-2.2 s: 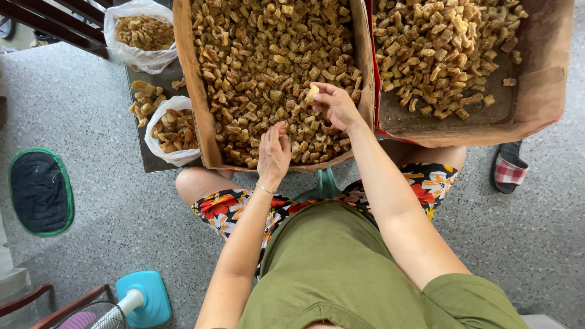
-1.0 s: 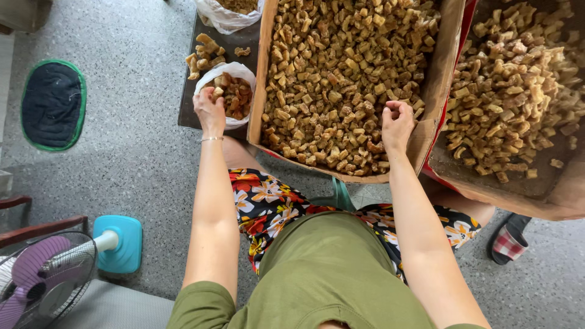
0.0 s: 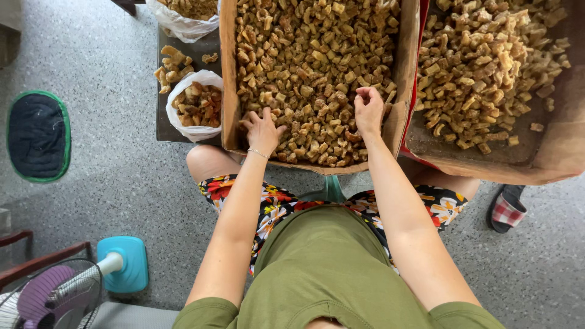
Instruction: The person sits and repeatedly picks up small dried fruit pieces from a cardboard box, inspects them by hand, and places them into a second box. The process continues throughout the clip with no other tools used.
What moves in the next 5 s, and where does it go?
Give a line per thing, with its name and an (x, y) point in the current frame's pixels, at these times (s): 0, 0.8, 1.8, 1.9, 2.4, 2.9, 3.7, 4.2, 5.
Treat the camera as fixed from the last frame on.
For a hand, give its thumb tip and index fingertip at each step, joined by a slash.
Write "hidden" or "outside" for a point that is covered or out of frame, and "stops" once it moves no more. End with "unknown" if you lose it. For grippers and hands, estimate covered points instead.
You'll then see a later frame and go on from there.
handful of dried fruit pieces: hidden (301, 110) (327, 112) (335, 107) (348, 104) (345, 105) (353, 99) (356, 98) (345, 101)
left hand: (284, 127)/(265, 106) (309, 113)/(308, 99) (329, 89)/(339, 88) (336, 90)/(344, 85) (309, 120)/(307, 107) (294, 122)/(296, 113) (309, 97)/(313, 84) (307, 120)/(308, 110) (318, 91)/(319, 79)
right hand: (358, 95)/(359, 92) (346, 90)/(337, 88) (356, 84)/(323, 90) (355, 85)/(323, 89) (357, 89)/(347, 86) (350, 89)/(340, 81) (358, 93)/(355, 77) (367, 87)/(360, 80) (362, 86)/(341, 84)

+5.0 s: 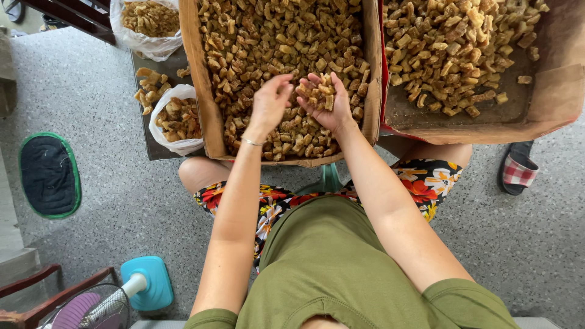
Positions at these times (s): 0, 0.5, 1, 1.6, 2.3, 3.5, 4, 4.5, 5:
handful of dried fruit pieces: (321, 93) (324, 94) (325, 94) (318, 95) (316, 96) (318, 93) (319, 95) (313, 96) (310, 98)
left hand: (290, 88)/(289, 76) (281, 112)/(268, 93) (282, 118)/(279, 108) (302, 84)/(306, 79) (293, 81)/(300, 61) (278, 104)/(288, 98) (310, 87)/(315, 68) (295, 92)/(301, 62) (302, 78)/(301, 49)
right hand: (335, 74)/(313, 76) (332, 75)/(326, 70) (335, 75)/(323, 71) (335, 72)/(310, 71) (328, 73)/(303, 78) (335, 73)/(312, 71) (331, 72)/(309, 78) (324, 74)/(303, 76) (323, 73)/(304, 79)

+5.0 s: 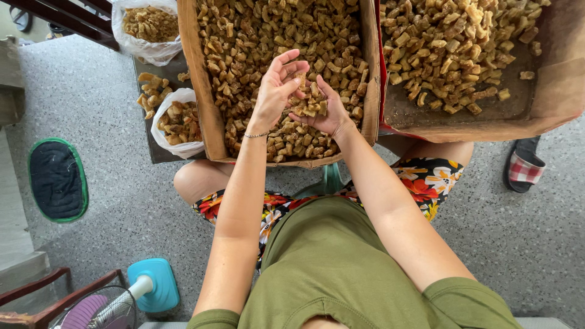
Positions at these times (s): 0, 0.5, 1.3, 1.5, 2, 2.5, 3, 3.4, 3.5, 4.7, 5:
left hand: (299, 80)/(298, 52) (266, 105)/(263, 86) (271, 144)/(233, 119) (274, 139)/(235, 117) (307, 118)/(300, 102) (283, 135)/(256, 118) (286, 132)/(259, 116) (286, 119)/(271, 96) (282, 120)/(267, 95) (292, 100)/(277, 83) (288, 114)/(281, 97)
right hand: (321, 75)/(302, 81) (324, 77)/(311, 72) (527, 8)/(535, 8) (470, 16)/(494, 1) (317, 123)/(311, 104) (307, 86)/(329, 68) (314, 91)/(338, 69) (296, 101)/(300, 80) (308, 102)/(307, 76) (307, 102)/(308, 78) (311, 103)/(313, 95)

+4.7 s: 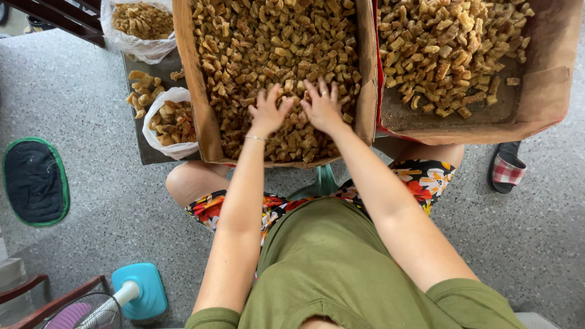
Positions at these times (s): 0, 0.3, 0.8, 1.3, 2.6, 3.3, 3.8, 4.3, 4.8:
handful of dried fruit pieces: hidden hidden (301, 101) (310, 95) (301, 98) (301, 99) (318, 92) (324, 88) (315, 96)
left hand: (289, 99)/(274, 81) (285, 112)/(278, 95) (288, 92)/(295, 89) (283, 90)/(288, 78) (286, 93)/(290, 82) (279, 87)/(286, 84) (283, 96)/(282, 79) (274, 100)/(279, 95) (299, 92)/(296, 80)
right hand: (304, 100)/(306, 77) (308, 101)/(310, 93) (317, 78)/(300, 83) (331, 76)/(306, 74) (312, 80)/(294, 87) (303, 89)/(296, 87) (334, 72)/(318, 68) (344, 71)/(328, 67) (336, 75)/(314, 74)

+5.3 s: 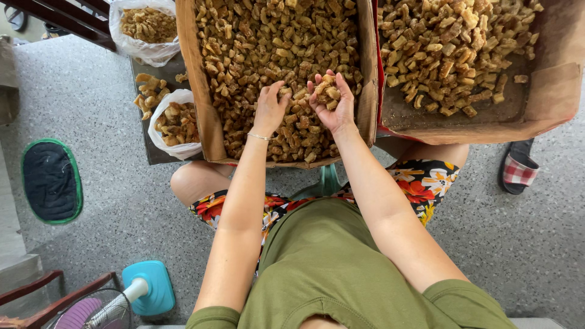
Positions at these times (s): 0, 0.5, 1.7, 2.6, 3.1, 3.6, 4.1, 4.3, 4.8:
handful of dried fruit pieces: (327, 92) (320, 94) (308, 104) (330, 88) (465, 5) hidden hidden hidden hidden
handful of dried fruit pieces: hidden hidden hidden hidden hidden hidden (285, 107) (298, 100) (305, 100)
left hand: (287, 96)/(280, 82) (278, 95)/(285, 87) (295, 94)/(298, 84) (309, 117)/(295, 89) (325, 139)/(312, 99) (299, 127)/(286, 99) (285, 100)/(290, 91) (286, 85)/(296, 84) (283, 93)/(284, 81)
right hand: (339, 76)/(330, 74) (335, 75)/(322, 72) (309, 87)/(301, 87) (351, 66)/(325, 65) outside (339, 71)/(331, 71) (328, 72)/(315, 71) (323, 74)/(301, 73) (327, 75)/(301, 75)

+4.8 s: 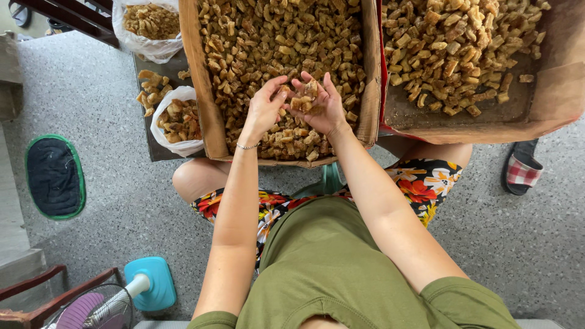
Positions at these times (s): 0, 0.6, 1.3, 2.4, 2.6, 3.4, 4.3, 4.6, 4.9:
handful of dried fruit pieces: (307, 99) (314, 101) (310, 100) (333, 91) (335, 91) (310, 103) (308, 101) (309, 100) (341, 79)
left hand: (285, 92)/(286, 79) (302, 88)/(307, 70) (290, 93)/(290, 86) (305, 107)/(303, 87) (307, 115)/(302, 93) (294, 82)/(304, 80) (292, 85)/(288, 61) (277, 107)/(273, 89) (304, 153)/(287, 116)
right hand: (330, 74)/(303, 74) (331, 72)/(299, 76) (328, 75)/(298, 76) (353, 74)/(339, 71) (355, 72)/(341, 70) (320, 76)/(300, 80) (318, 78)/(296, 80) (320, 77)/(303, 76) (365, 53)/(346, 62)

